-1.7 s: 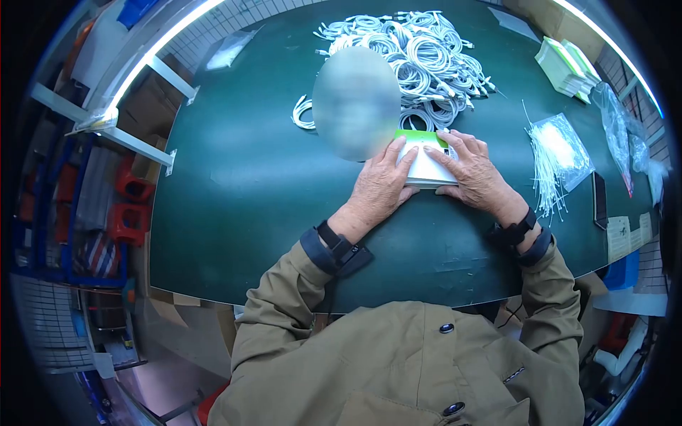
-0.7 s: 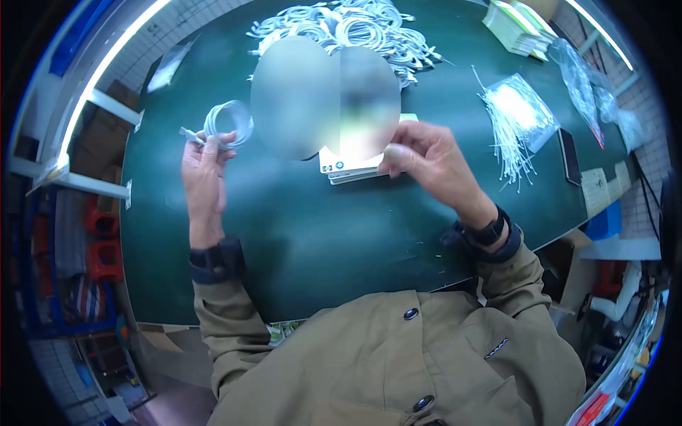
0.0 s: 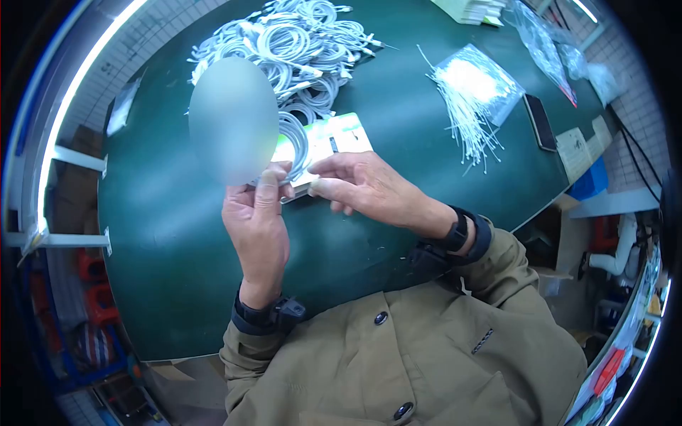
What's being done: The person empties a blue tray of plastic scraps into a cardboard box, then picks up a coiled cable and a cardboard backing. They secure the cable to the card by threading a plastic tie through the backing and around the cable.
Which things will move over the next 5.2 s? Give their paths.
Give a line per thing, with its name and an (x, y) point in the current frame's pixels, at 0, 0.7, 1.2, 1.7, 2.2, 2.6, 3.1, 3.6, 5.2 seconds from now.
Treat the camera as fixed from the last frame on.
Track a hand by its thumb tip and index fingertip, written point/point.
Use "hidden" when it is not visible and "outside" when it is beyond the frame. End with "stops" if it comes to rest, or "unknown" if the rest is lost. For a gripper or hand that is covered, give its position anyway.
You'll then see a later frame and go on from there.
coiled white USB cable: (290, 147) (318, 127) (314, 156) (298, 181) (288, 193) (284, 186) (321, 185) hidden hidden
left hand: (266, 172)/(270, 152) (328, 174)/(336, 152) (263, 164)/(293, 140) (245, 164)/(280, 139) (254, 170)/(279, 160) (250, 168)/(277, 154) (332, 140)/(333, 144) (384, 143)/(381, 144) unknown
right hand: (315, 183)/(307, 177) (348, 140)/(311, 154) (344, 143)/(306, 152) (334, 152)/(301, 175) (329, 157)/(301, 171) (320, 169)/(298, 186) (314, 166)/(314, 195) (347, 160)/(338, 185) unknown

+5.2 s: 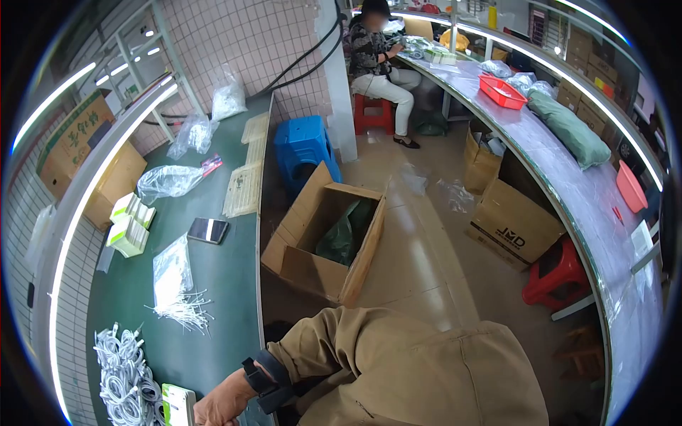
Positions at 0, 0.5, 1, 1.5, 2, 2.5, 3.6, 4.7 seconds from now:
coiled white USB cable: hidden hidden hidden outside outside outside outside (138, 394)

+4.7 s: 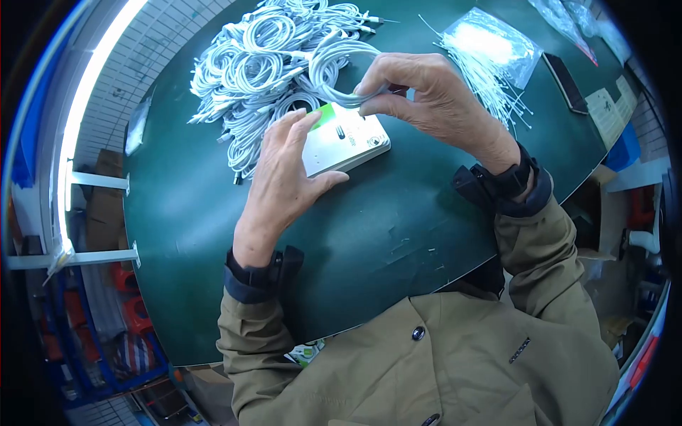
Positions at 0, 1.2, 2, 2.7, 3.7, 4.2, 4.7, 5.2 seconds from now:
coiled white USB cable: (343, 72) (311, 183) (304, 217) (308, 219) (317, 225) (311, 236) (278, 203) (284, 197)
green and white backing card: (341, 138) (344, 219) (320, 252) (321, 236) (327, 237) (322, 242) (307, 210) (309, 202)
left hand: (334, 175)/(315, 118) (340, 230)/(333, 227) (313, 259)/(329, 238) (311, 240)/(329, 224) (315, 231)/(323, 220) (315, 242)/(312, 228) (276, 214)/(264, 195) (281, 208)/(269, 192)
right hand: (367, 110)/(364, 95) (339, 215)/(335, 203) (335, 244)/(334, 236) (336, 248)/(334, 236) (341, 255)/(330, 246) (346, 269)/(334, 261) (442, 118)/(443, 94) (475, 90)/(480, 82)

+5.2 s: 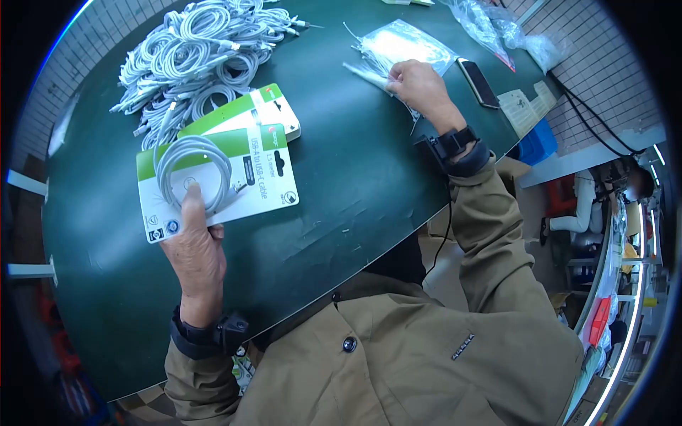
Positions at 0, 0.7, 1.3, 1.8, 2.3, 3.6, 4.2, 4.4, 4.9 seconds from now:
coiled white USB cable: (194, 176) (185, 179) (185, 184) (188, 195) (306, 257) (367, 273) stops
green and white backing card: (218, 181) (211, 177) (199, 179) (196, 183) (278, 240) (306, 269) stops
white plastic zip tie: hidden (371, 56) (367, 48) (361, 33) (284, 105) (269, 155) (267, 174) (278, 171) (293, 208)
left hand: (191, 185)/(180, 173) (184, 188)/(171, 175) (184, 193)/(166, 177) (186, 204)/(170, 187) (269, 251)/(258, 219) (290, 280)/(290, 249) (285, 280)/(288, 246) (286, 279)/(289, 246) (294, 274)/(292, 242)
right hand: (387, 85)/(392, 79) (375, 61)/(374, 56) (367, 50)/(367, 50) (365, 32)/(365, 31) (268, 76)/(262, 79) (266, 195)/(257, 180) (255, 221)/(258, 199) (269, 214)/(265, 196) (282, 246)/(279, 229)

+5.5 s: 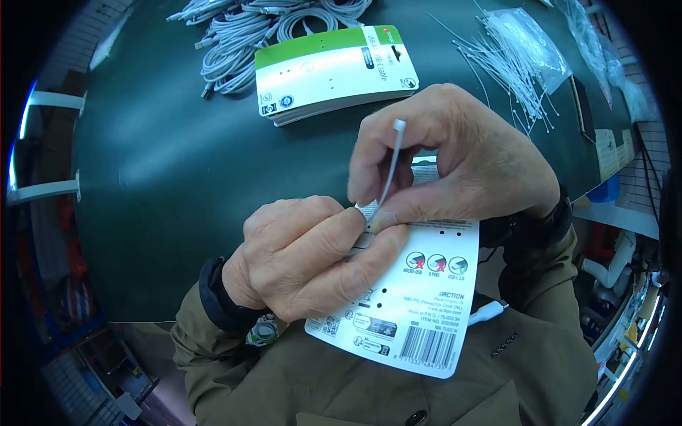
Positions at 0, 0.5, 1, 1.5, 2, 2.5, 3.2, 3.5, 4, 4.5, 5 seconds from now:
coiled white USB cable: (487, 312) (275, 84) (284, 63) (276, 66) (296, 68) (306, 79) (306, 66) (290, 63) (288, 64) (307, 68) (323, 69)
green and white backing card: (405, 277) (291, 83) (315, 66) (300, 72) (309, 78) (313, 90) (305, 76) (293, 69) (297, 68) (307, 77) (324, 78)
white plastic zip tie: (390, 170) (355, 154) (316, 137) (318, 173) (339, 166) (339, 162) (352, 180) (345, 199) (346, 202) (360, 162) (351, 60)
left hand: (377, 255)/(398, 230) (267, 102)/(256, 86) (283, 85)/(256, 60) (274, 85)/(250, 65) (297, 91)/(267, 66) (287, 92)/(276, 70) (298, 94)/(267, 61) (277, 92)/(257, 63) (275, 88)/(265, 68) (299, 96)/(269, 66) (315, 97)/(296, 67)
right hand: (383, 212)/(369, 187) (450, 59)/(469, 14) (362, 150)/(346, 139) (356, 203)/(346, 193) (345, 145)/(342, 136) (336, 138)/(337, 134) (345, 159)/(360, 157) (340, 187)/(353, 181) (339, 203)/(353, 191) (341, 139)/(355, 132) (352, 105)/(348, 89)

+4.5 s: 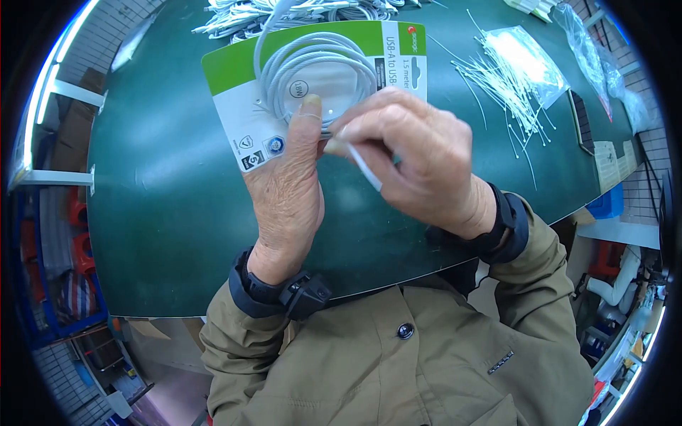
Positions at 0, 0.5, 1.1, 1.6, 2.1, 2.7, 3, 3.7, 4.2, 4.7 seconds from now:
coiled white USB cable: (318, 83) (331, 84) (330, 87) (327, 86) (321, 89) (322, 91) (322, 90) (334, 92) (337, 92) (324, 88)
green and white backing card: (318, 91) (332, 92) (332, 93) (328, 91) (321, 93) (321, 94) (322, 94) (332, 99) (337, 99) (326, 90)
white plastic zip tie: (359, 162) (353, 76) (354, 104) (344, 132) (344, 152) (344, 155) (342, 157) (353, 152) (353, 154) (338, 138)
left hand: (310, 106)/(286, 80) (323, 108)/(309, 82) (321, 109)/(315, 88) (324, 115)/(298, 81) (313, 106)/(301, 84) (315, 110)/(303, 86) (321, 114)/(293, 82) (332, 120)/(326, 98) (335, 116)/(329, 103) (317, 107)/(304, 86)
right hand: (344, 143)/(355, 135) (354, 115)/(350, 99) (361, 143)/(330, 128) (367, 159)/(335, 141) (370, 153)/(351, 138) (364, 147)/(355, 134) (365, 146)/(349, 139) (365, 131)/(355, 124) (365, 136)/(365, 133) (432, 55)/(443, 35)

